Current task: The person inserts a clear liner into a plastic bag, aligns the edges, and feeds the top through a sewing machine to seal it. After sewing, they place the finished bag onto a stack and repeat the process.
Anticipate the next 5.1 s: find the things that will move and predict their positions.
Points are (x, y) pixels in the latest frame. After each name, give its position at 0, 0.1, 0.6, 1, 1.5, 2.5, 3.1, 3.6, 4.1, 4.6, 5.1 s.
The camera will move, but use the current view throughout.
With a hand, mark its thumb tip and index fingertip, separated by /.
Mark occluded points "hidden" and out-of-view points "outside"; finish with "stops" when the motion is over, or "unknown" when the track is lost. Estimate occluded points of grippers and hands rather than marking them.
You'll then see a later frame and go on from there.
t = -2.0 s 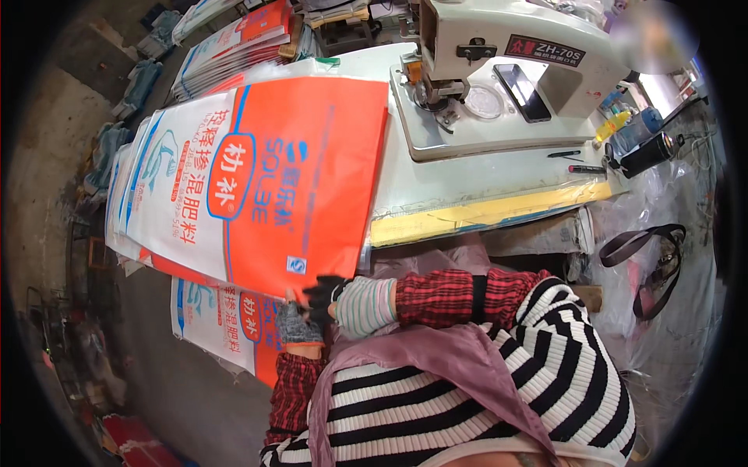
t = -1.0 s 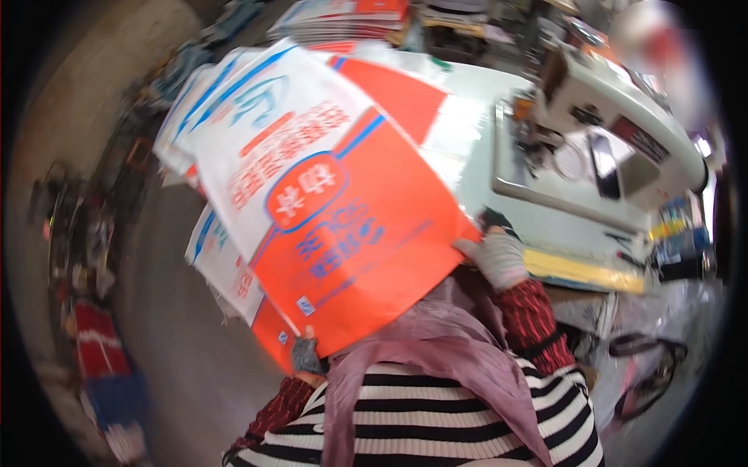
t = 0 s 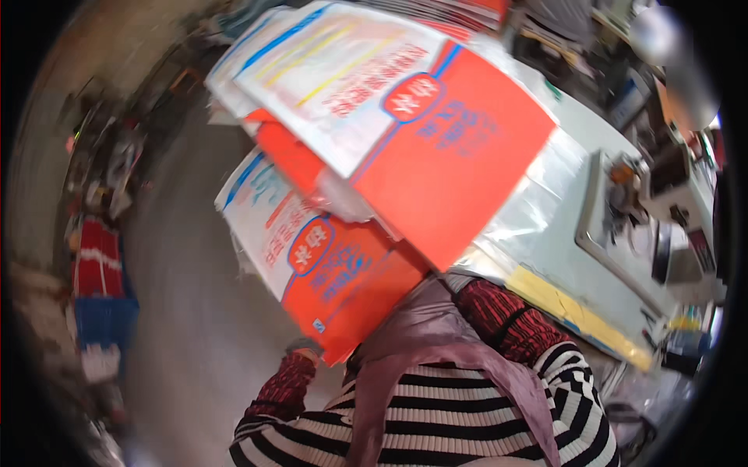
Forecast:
orange and white plastic bag with clear liner: (313, 248) (351, 241) stops
orange and white plastic bag with clear liner: (409, 107) (409, 107) (387, 108) (395, 106) (395, 101) (400, 133) (399, 148) (387, 164) (388, 168) (404, 151) (434, 114)
left hand: (319, 339)/(314, 333) (313, 277)/(305, 274) (517, 200)/(511, 193) (521, 204)/(511, 202) (524, 210)/(515, 202) (483, 247)/(476, 242) (396, 257)/(388, 253) (332, 336)/(335, 312) (337, 232)/(331, 226) (235, 262)/(269, 248) outside
right hand: (434, 268)/(431, 271) (443, 272)/(441, 271) (504, 290)/(500, 286) (537, 197)/(528, 203) (537, 201)/(529, 213) (497, 257)/(498, 251) (539, 244)/(536, 226) (562, 185)/(556, 170) (542, 278)/(537, 259) (537, 279)/(535, 258) (503, 307)/(517, 290)

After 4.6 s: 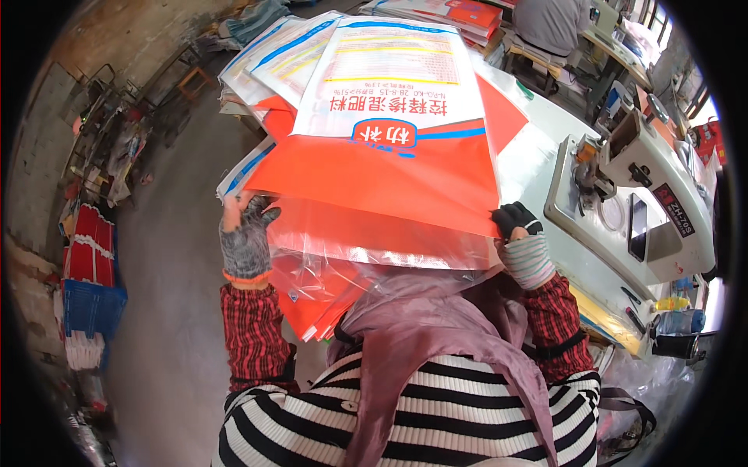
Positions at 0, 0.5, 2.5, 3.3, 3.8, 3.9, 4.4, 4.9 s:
orange and white plastic bag with clear liner: (383, 140) (454, 112) (505, 141) (532, 96) (533, 98) (531, 122) (544, 118) (484, 137)
left hand: (230, 191)/(260, 188) outside (497, 325)/(493, 319) (510, 276)/(504, 277) (534, 239)/(525, 228) (530, 268)/(525, 261) (561, 195)/(557, 196) (502, 277)/(492, 266)
right hand: (504, 238)/(499, 214) (476, 274)/(488, 257) (526, 250)/(524, 250) (537, 237)/(539, 233) (539, 242)/(538, 242) (548, 230)/(546, 231) (534, 259)/(534, 254) (541, 252)/(541, 242)

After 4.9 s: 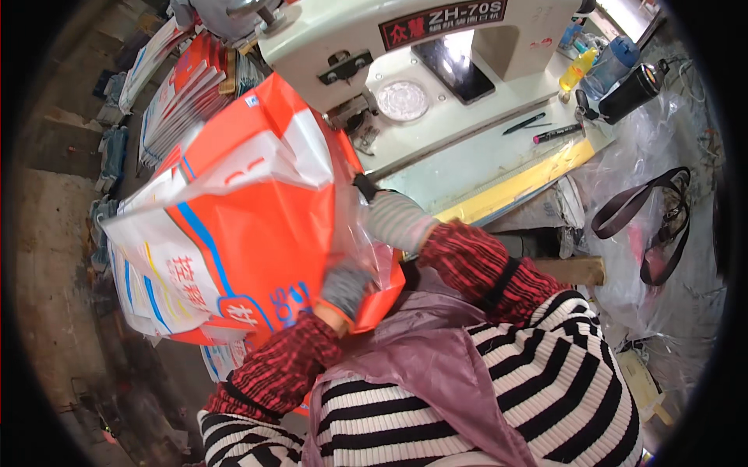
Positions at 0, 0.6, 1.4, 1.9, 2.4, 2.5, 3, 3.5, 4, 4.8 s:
orange and white plastic bag with clear liner: (234, 228) (227, 235) (240, 230) (246, 216) (224, 161) (220, 160) (202, 191) (137, 191) (188, 266) (209, 307)
left hand: (375, 281)/(361, 280) (346, 264)/(327, 246) (379, 244)/(377, 236) (409, 320)/(399, 308) (355, 214)/(351, 207) (344, 196)/(342, 189) (359, 263)/(351, 249) (71, 266)/(76, 247) (175, 340)/(178, 323) (284, 395)/(279, 387)
right hand: (383, 223)/(376, 211) (387, 284)/(398, 257) (395, 238)/(385, 223) (391, 260)/(396, 255) (357, 198)/(366, 206) (350, 187)/(366, 209) (340, 169)/(330, 157) (372, 171)/(368, 159) (329, 339)/(331, 327) (333, 277)/(340, 256)

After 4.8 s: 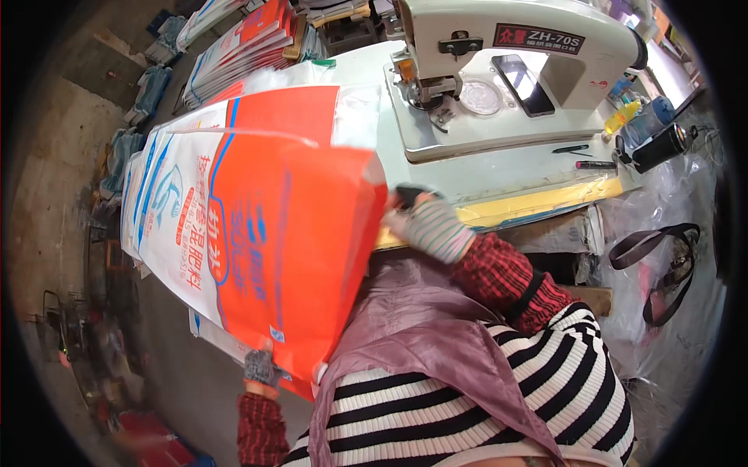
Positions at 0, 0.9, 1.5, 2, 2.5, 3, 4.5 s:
orange and white plastic bag with clear liner: (234, 233) (263, 220) (257, 234) (256, 236) (241, 361) (259, 324) (203, 323)
orange and white plastic bag with clear liner: (269, 114) (269, 114) (269, 114) (269, 114) (269, 114) (269, 114) (233, 175)
left hand: (274, 355)/(270, 346) (340, 166)/(306, 162) (301, 201)/(276, 185) (314, 361)/(306, 357) (328, 422)/(321, 425) (321, 395)/(318, 395) (257, 173)/(256, 181)
right hand: (385, 231)/(394, 215) (410, 186)/(390, 164) (418, 224)/(411, 212) (410, 208)/(418, 193) (310, 314)/(299, 301) (352, 280)/(349, 265) (382, 185)/(386, 184)

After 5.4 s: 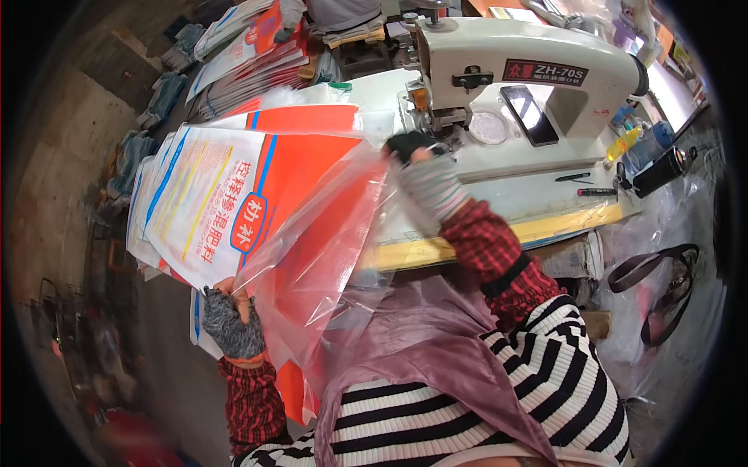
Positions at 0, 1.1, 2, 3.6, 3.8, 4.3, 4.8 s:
orange and white plastic bag with clear liner: (255, 222) (249, 265) (283, 201) (302, 169) (294, 165) (309, 147) (333, 140)
left hand: (238, 278)/(237, 282) (267, 332)/(260, 325) (209, 102)/(206, 101) (399, 292)/(396, 273) (372, 259)/(364, 245) (408, 282)/(420, 273) (406, 276)/(398, 270)
right hand: (392, 168)/(390, 159) (391, 247)/(372, 240) (408, 288)/(398, 280) (434, 217)/(446, 216) (437, 217)/(449, 217) (435, 218)/(437, 215) (433, 218)/(433, 217)

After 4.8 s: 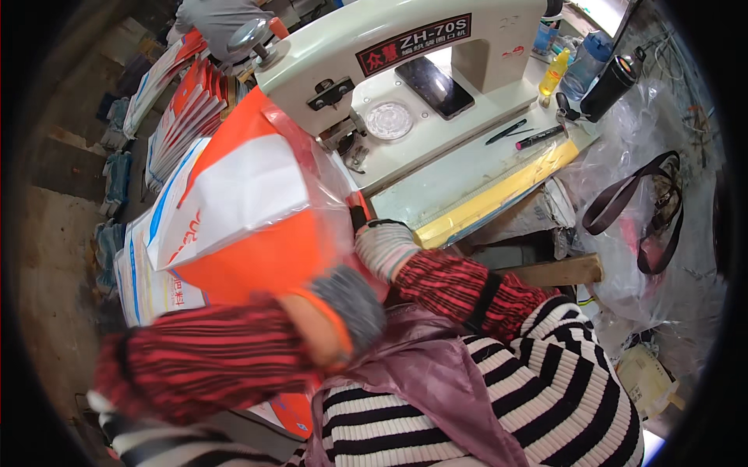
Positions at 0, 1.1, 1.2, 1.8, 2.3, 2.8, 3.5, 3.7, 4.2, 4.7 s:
orange and white plastic bag with clear liner: (234, 210) (230, 212) (230, 206) (239, 225) (241, 229) (249, 229) (252, 231) (216, 198) (213, 223) (198, 255)
left hand: (347, 308)/(339, 305) (375, 310)/(377, 298) (354, 288)/(357, 274) (371, 276)/(371, 274) (354, 277)/(335, 267) (377, 264)/(375, 259) (177, 188)/(171, 193) (104, 251)/(93, 238) (198, 318)/(209, 316) (201, 326)/(203, 324)
right hand: (357, 239)/(360, 235) (368, 254)/(371, 254) (371, 253)/(376, 253) (375, 250)/(370, 244) (384, 305)/(395, 269) (384, 255)/(375, 251) (393, 290)/(394, 283) (371, 250)/(376, 254) (334, 231)/(344, 232) (303, 277)/(283, 268)

